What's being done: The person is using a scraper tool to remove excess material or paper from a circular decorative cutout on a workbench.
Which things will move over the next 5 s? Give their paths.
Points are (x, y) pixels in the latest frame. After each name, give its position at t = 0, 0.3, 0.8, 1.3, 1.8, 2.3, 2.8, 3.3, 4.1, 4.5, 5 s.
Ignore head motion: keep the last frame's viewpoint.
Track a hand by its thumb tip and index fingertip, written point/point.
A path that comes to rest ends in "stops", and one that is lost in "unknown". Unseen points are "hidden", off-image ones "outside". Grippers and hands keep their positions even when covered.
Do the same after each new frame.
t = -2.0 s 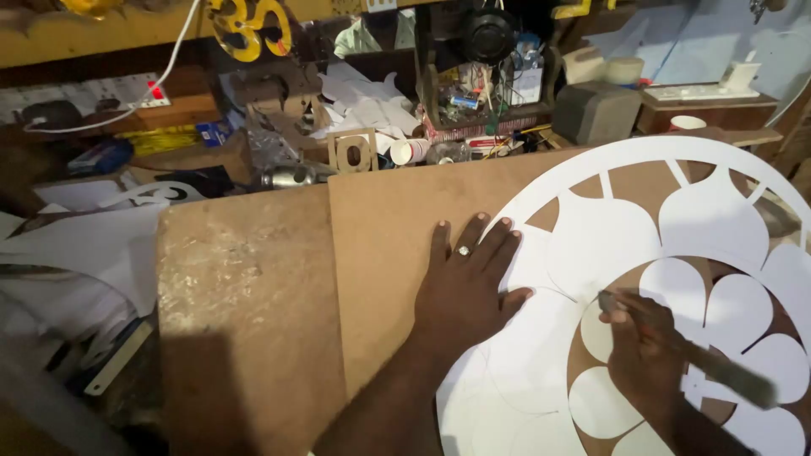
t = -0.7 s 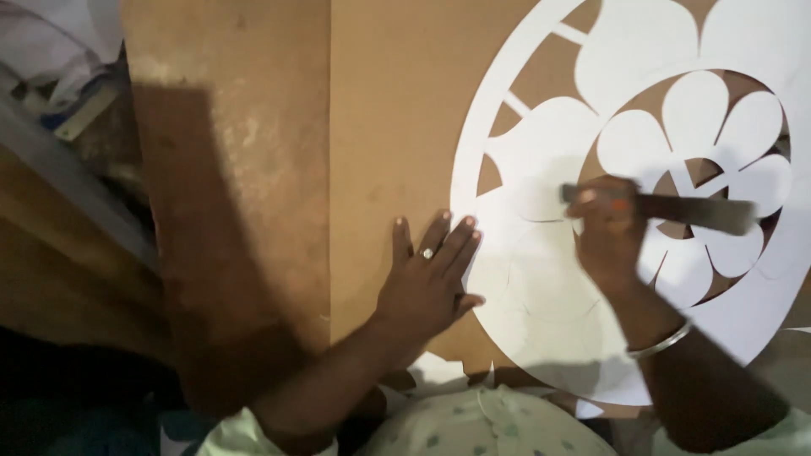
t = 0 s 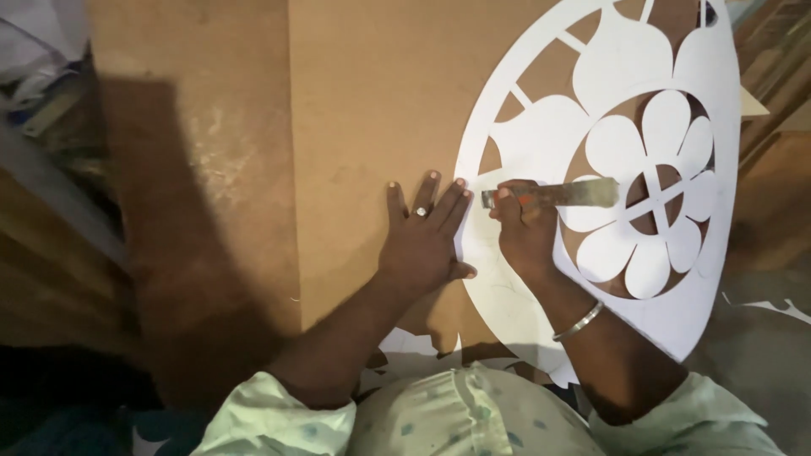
flat metal cutting blade with orange mark: (551, 195) (548, 181) (550, 177) (543, 160) (537, 161) (533, 163) (530, 165) (528, 170) (523, 187) (523, 193) (521, 200)
round white floral paper stencil: (621, 193) (615, 192) (616, 189) (610, 191) (606, 192) (605, 192) (603, 191) (602, 190) (600, 191) (602, 191) (608, 194)
right hand: (504, 190)/(497, 191) (501, 178)/(495, 186) (502, 175)/(495, 183) (497, 169)/(493, 176) (496, 171)/(491, 177) (495, 175)/(487, 182) (490, 179)/(485, 185) (487, 184)/(484, 190) (482, 202)/(480, 206) (481, 207)/(481, 211) (485, 217)/(487, 218)

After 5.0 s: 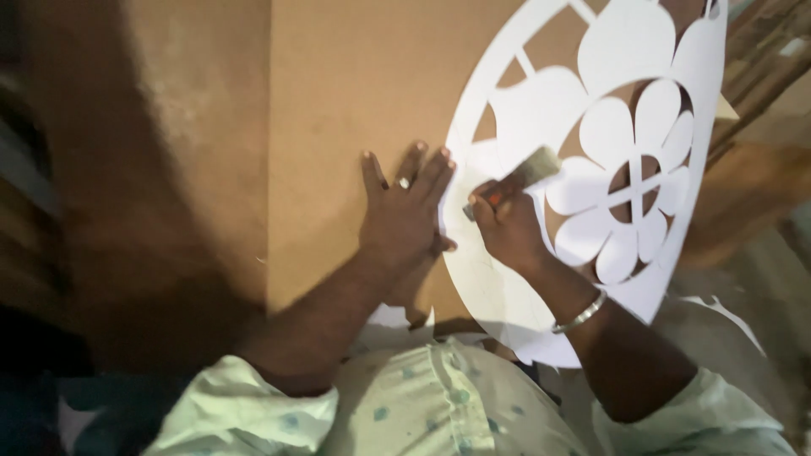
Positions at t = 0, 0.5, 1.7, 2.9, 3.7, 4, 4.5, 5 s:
flat metal cutting blade with orange mark: (513, 184) (508, 185) (581, 188) (554, 175) (550, 178) (548, 179) stops
small white paper offcut: hidden hidden hidden (457, 154) (457, 154) (457, 154) (456, 145) (472, 162)
left hand: (451, 250)/(450, 163) (450, 242)/(444, 149) (463, 180)/(431, 138) (429, 170)/(428, 147) (416, 168)/(442, 132) (416, 179)/(443, 138) (441, 191)/(452, 180) (449, 186)/(460, 168)
right hand: (475, 199)/(476, 200) (472, 193)/(468, 198) (538, 175)/(533, 170) (508, 160)/(500, 153) (505, 164)/(498, 156) (503, 165)/(497, 157) (499, 168)/(494, 159) (498, 169)/(493, 161)

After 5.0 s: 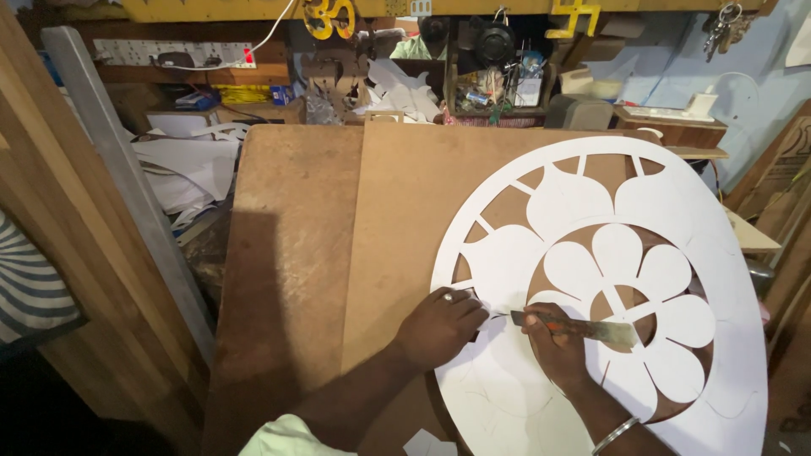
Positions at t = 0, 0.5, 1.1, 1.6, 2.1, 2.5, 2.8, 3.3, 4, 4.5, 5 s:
flat metal cutting blade with orange mark: (574, 327) (585, 329) (586, 331) (584, 329) (585, 325) (593, 332) (595, 332) (595, 330) (592, 332) (587, 332) (573, 336)
small white paper offcut: (484, 312) (486, 318) (477, 320) (477, 325) (470, 330) (410, 391) outside outside stops
left hand: (474, 333)/(480, 317) (476, 325)/(476, 311) (459, 324)/(459, 310) (464, 335)/(460, 316) (443, 337)/(458, 317) (394, 384)/(409, 361) (412, 441)/(424, 439) (452, 390)/(442, 364) (451, 311)/(431, 290) (448, 295)/(443, 283) (438, 332)/(432, 298)
right hand: (528, 318)/(524, 311) (538, 320)/(534, 315) (539, 322)/(534, 317) (539, 320)/(534, 313) (540, 316)/(534, 311) (546, 323)/(542, 319) (548, 323)/(545, 319) (549, 321)/(546, 316) (545, 322)/(542, 317) (541, 324)/(537, 318) (529, 326)/(527, 321)

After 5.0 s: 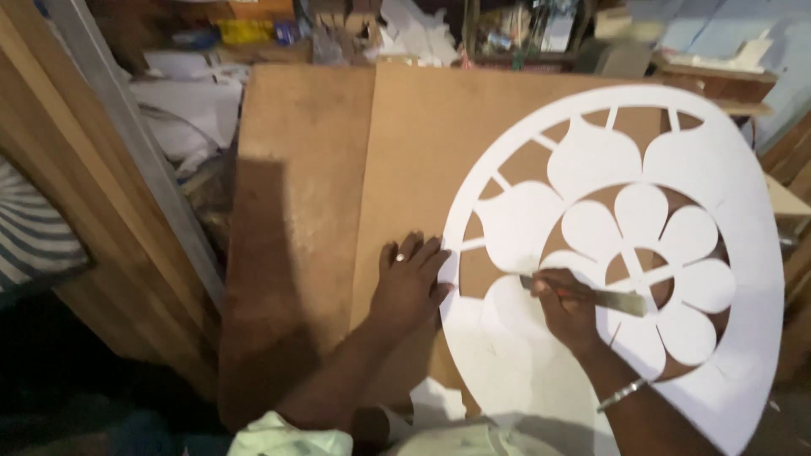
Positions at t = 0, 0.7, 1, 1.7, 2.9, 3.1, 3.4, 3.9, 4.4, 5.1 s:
flat metal cutting blade with orange mark: (583, 294) (529, 270) (517, 264) (514, 264) (511, 258) (510, 253) (515, 258) (548, 277) (752, 396) (810, 442)
round white floral paper stencil: (623, 274) (615, 283) (612, 281) (609, 282) (606, 277) (606, 276) (606, 275) (606, 270) (605, 270) (626, 256)
left hand: (445, 283)/(442, 248) (465, 328)/(450, 268) (465, 324)/(449, 265) (464, 327)/(448, 267) (464, 326)/(448, 266) (463, 325)/(447, 266) stops
right hand: (538, 281)/(537, 275) (485, 262)/(480, 265) (477, 260)/(476, 260) (475, 259)/(473, 260) (474, 256)/(472, 259) (475, 254)/(473, 259) (479, 257)/(477, 257) (501, 270)/(498, 268) (692, 377)/(698, 360) (707, 395)/(736, 376)

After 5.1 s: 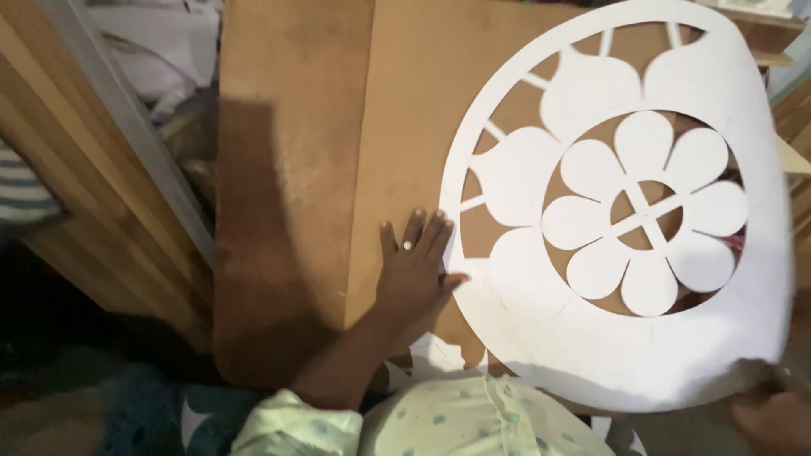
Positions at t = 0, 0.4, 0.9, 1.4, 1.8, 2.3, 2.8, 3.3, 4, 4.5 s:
flat metal cutting blade with orange mark: (779, 386) (741, 306) (682, 185) (616, 269) (618, 268) (614, 262) (608, 259) (621, 269) (619, 246) (606, 228)
round white floral paper stencil: (629, 213) (608, 118) (546, 156) (541, 199) (545, 200) (543, 198) (545, 195) (541, 191) (562, 211) (561, 212)
left hand: (467, 279)/(448, 224) (471, 273)/(457, 230) (521, 305)/(522, 256) (521, 299)/(532, 246) (526, 289)/(530, 243) (525, 289)/(529, 241) (524, 289)/(530, 241) (524, 289)/(530, 240) (518, 278)/(535, 227) (522, 272)/(532, 223)
right hand: (689, 345)/(718, 327) (652, 177)/(660, 165) (614, 179)/(602, 179) (565, 258)/(563, 257) (568, 255)/(565, 255) (566, 253)/(562, 254) (560, 255)/(557, 259) (568, 260)/(564, 262) (566, 253)/(565, 248) (554, 240)/(557, 239)

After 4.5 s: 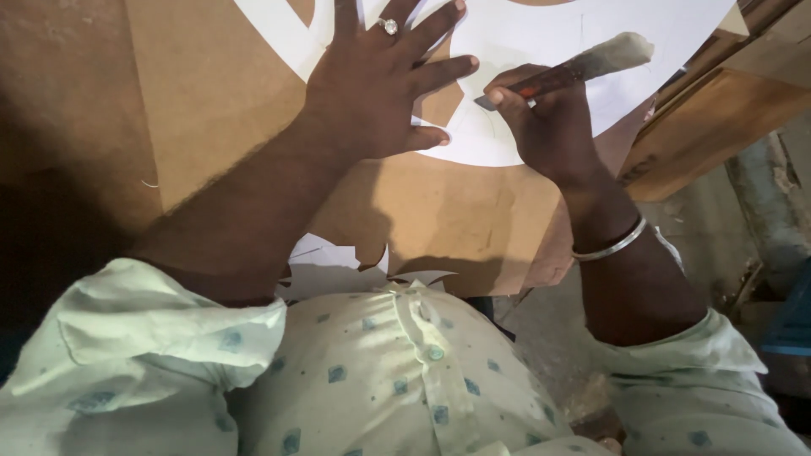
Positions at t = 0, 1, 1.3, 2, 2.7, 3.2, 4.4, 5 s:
flat metal cutting blade with orange mark: (565, 73) (536, 66) (539, 62) (539, 66) (543, 69) (547, 77) (558, 94) (562, 101)
right hand: (491, 93)/(493, 92) (476, 91)/(483, 96) (475, 90)/(483, 94) (477, 95)/(483, 95) (480, 97)/(487, 100) (485, 102)/(491, 105) (499, 113)/(499, 117) (499, 122)/(501, 130)

